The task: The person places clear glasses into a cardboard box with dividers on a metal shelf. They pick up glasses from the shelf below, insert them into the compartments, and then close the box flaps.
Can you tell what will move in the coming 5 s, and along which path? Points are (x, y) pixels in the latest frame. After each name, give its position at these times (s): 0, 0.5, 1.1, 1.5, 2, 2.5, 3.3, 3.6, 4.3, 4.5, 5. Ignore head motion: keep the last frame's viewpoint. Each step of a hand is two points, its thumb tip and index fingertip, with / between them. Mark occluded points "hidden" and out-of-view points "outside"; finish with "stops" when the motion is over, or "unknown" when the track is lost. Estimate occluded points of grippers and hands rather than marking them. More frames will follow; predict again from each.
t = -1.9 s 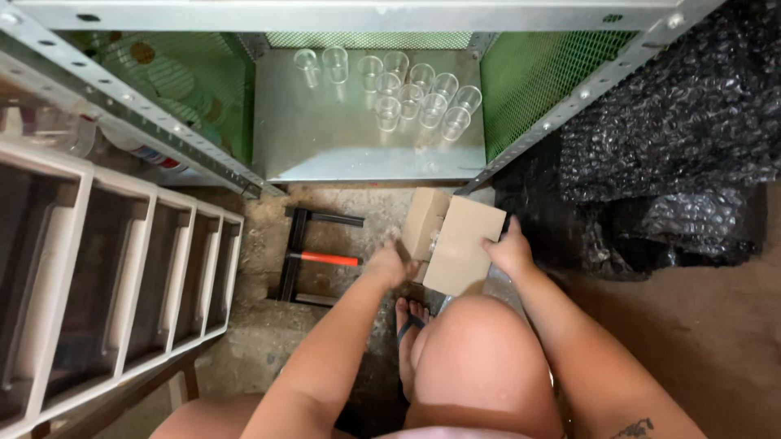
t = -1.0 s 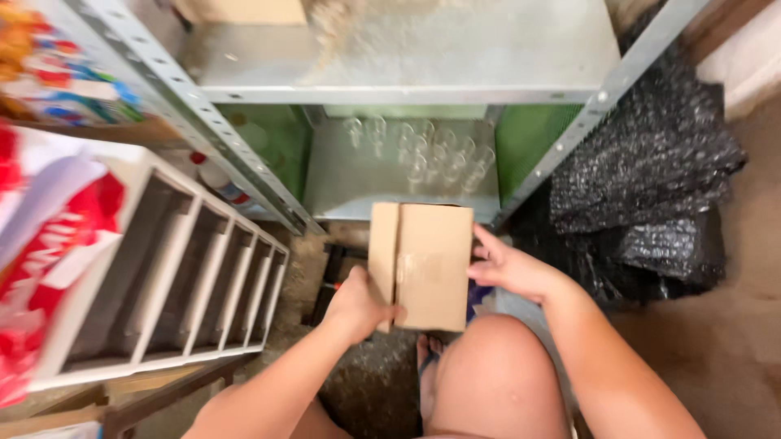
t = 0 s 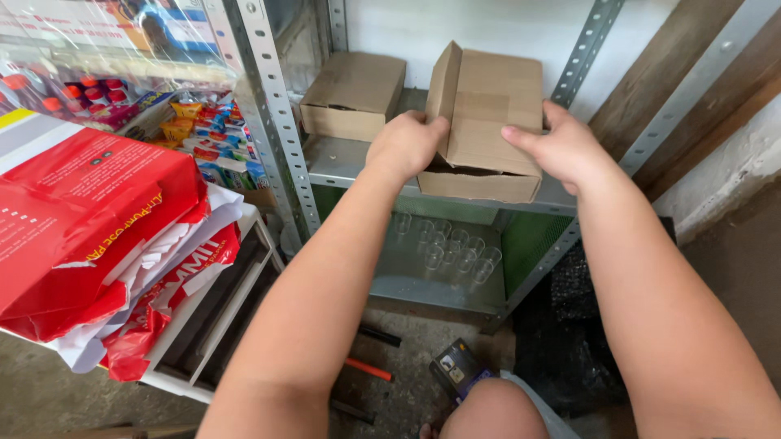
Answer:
cardboard box with dividers: (484, 124) (482, 141) (481, 139) (478, 142) stops
left hand: (453, 130)/(429, 126) (456, 124)/(436, 131) (445, 158)/(455, 148) (428, 138)/(429, 115) (358, 137)/(367, 142) (389, 122)/(373, 123) (420, 148)/(390, 111) (421, 208)/(413, 185) (431, 275)/(438, 249) (431, 271)/(442, 245) (432, 262)/(434, 261)
right hand: (493, 140)/(536, 114) (463, 166)/(502, 133) (464, 164)/(462, 144) (492, 148)/(492, 120) (592, 133)/(593, 114) (555, 132)/(570, 105) (536, 158)/(544, 148) (491, 259)/(491, 254) (473, 272)/(487, 254) (468, 274)/(481, 255) (469, 272)/(477, 269)

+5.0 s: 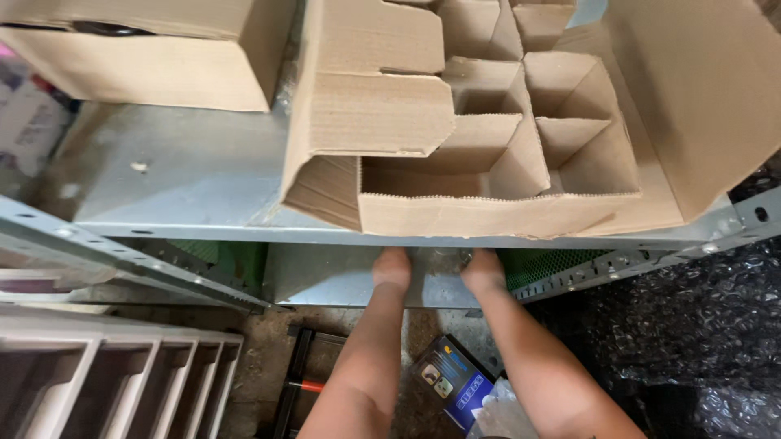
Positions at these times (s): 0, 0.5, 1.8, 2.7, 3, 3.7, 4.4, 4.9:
clear glass: (390, 259) (386, 276) (498, 88) (643, 177) (473, 70) (414, 129) hidden hidden
clear glass: (464, 257) (471, 272) (702, 30) (709, 54) (701, 58) outside (459, 1) (423, 27)
left hand: (404, 259)/(406, 255) (413, 292)/(382, 267) unknown
right hand: (458, 265)/(468, 257) (454, 291)/(467, 260) (581, 97)/outside (661, 80)/outside (658, 89)/outside outside (444, 66)/outside (404, 92)/(406, 17)

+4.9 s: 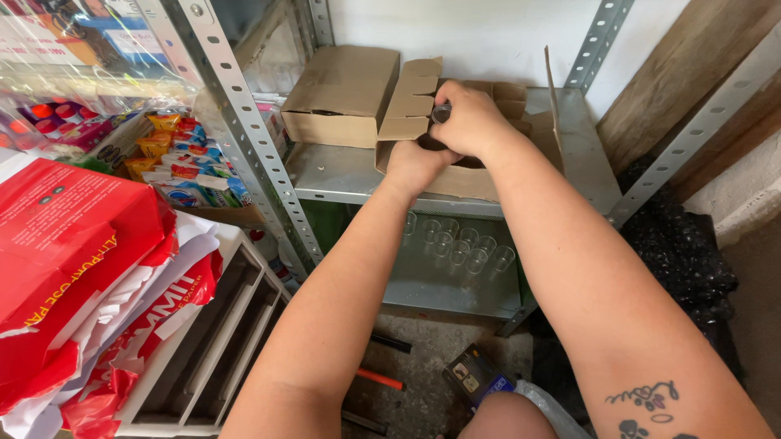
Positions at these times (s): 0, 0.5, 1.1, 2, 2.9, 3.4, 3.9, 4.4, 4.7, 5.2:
clear glass: (441, 115) (436, 128) (441, 131) stops
clear glass: (389, 225) (389, 225) (389, 225) (389, 225) (389, 225) (391, 241) (394, 258) (396, 276) (419, 287) (420, 109)
clear glass: (477, 262) (477, 262) (477, 262) (477, 262) (477, 262) (472, 269) (466, 275) (460, 293) (461, 270) (486, 62)
left hand: (477, 153)/(446, 134) (474, 161)/(441, 146) (468, 149)/(436, 137) (472, 147)/(431, 138) (393, 266)/(387, 250) (387, 229)/(389, 227) (393, 245)/(388, 242) (402, 267)/(396, 282) (426, 281)/(423, 283) (399, 109)/(411, 111)
right hand: (432, 136)/(435, 112) (435, 109)/(433, 111) (501, 108)/(499, 98) (517, 138)/(524, 109) (470, 274)/(475, 260) (467, 269)/(480, 262) (460, 283)/(470, 282) (451, 308)/(456, 291) (452, 300)/(462, 242) (468, 87)/(498, 48)

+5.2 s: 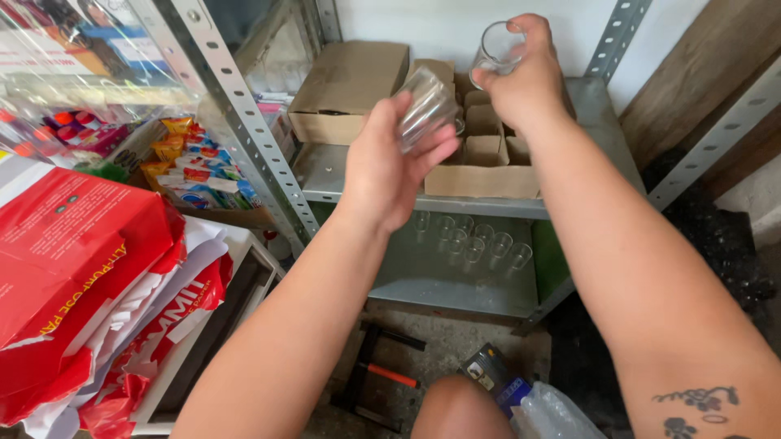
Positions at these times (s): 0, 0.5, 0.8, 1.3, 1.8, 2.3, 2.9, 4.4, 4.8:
clear glass: (425, 107) (466, 81) (463, 75) (447, 53) (465, 58) (457, 57) (475, 49) (473, 75) (469, 77)
clear glass: (498, 54) (487, 63) (484, 64) (475, 82) hidden hidden (465, 97) hidden hidden
left hand: (404, 107)/(417, 108) (466, 81)/(449, 83) (461, 79)/(440, 79) (439, 61)/(424, 57) (468, 58)/(444, 47) (459, 83)/(451, 36) (459, 69)/(475, 22) (487, 90)/(472, 72) (485, 90)/(467, 69)
right hand: (479, 81)/(511, 38) (463, 83)/(493, 47) (467, 90)/(486, 53) (472, 109)/(475, 61) (436, 105)/(453, 106) (457, 109)/(458, 127) (532, 135)/(498, 101) (519, 134)/(496, 109) (500, 117)/(498, 96)

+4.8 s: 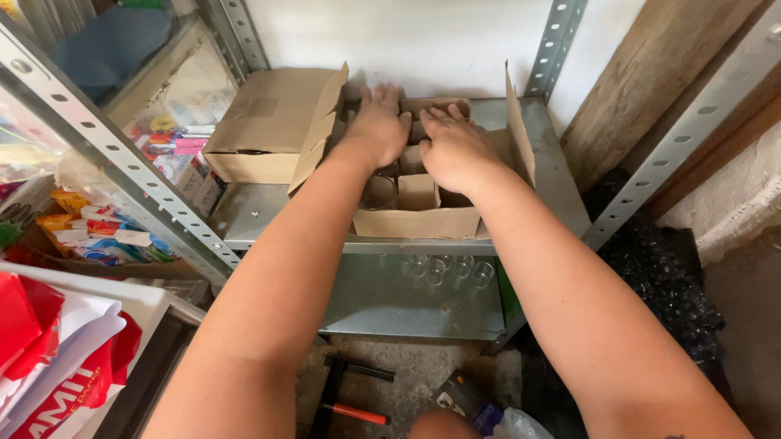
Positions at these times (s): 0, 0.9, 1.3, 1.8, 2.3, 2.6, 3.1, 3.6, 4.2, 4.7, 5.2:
left hand: (409, 117)/(392, 95) (408, 111)/(404, 102) (390, 113)/(382, 106) (323, 172)/(315, 147) (386, 190)/(355, 151) (390, 201)/(370, 142) (402, 203)/(382, 146) (394, 204)/(379, 146) (396, 207)/(383, 148) (410, 200)/(398, 147) (406, 200)/(385, 143)
right hand: (425, 147)/(425, 122) (443, 125)/(437, 120) (436, 120)/(452, 91) (461, 198)/(464, 155) (413, 119)/(403, 102) (378, 121)/(366, 112) (375, 122)/(381, 90) (380, 121)/(383, 93) (382, 123)/(372, 86) (423, 160)/(402, 154) (411, 174)/(404, 155)

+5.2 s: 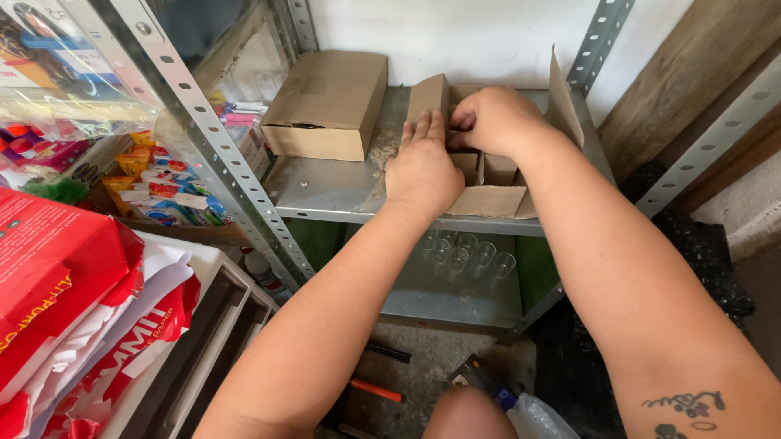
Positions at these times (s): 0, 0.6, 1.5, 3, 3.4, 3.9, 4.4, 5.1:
left hand: (453, 177)/(436, 123) (446, 178)/(435, 119) (442, 160)/(441, 118) (450, 162)/(461, 145) (449, 160)/(439, 117) (446, 175)/(439, 116) (441, 174)/(445, 119) (439, 116)/(426, 103)
right hand: (460, 152)/(453, 135) (419, 99)/(445, 78) (447, 111)/(442, 108) (454, 182)/(458, 176) (458, 174)/(454, 173) (446, 118)/(446, 130) (450, 136)/(463, 153) (463, 148)/(458, 147)

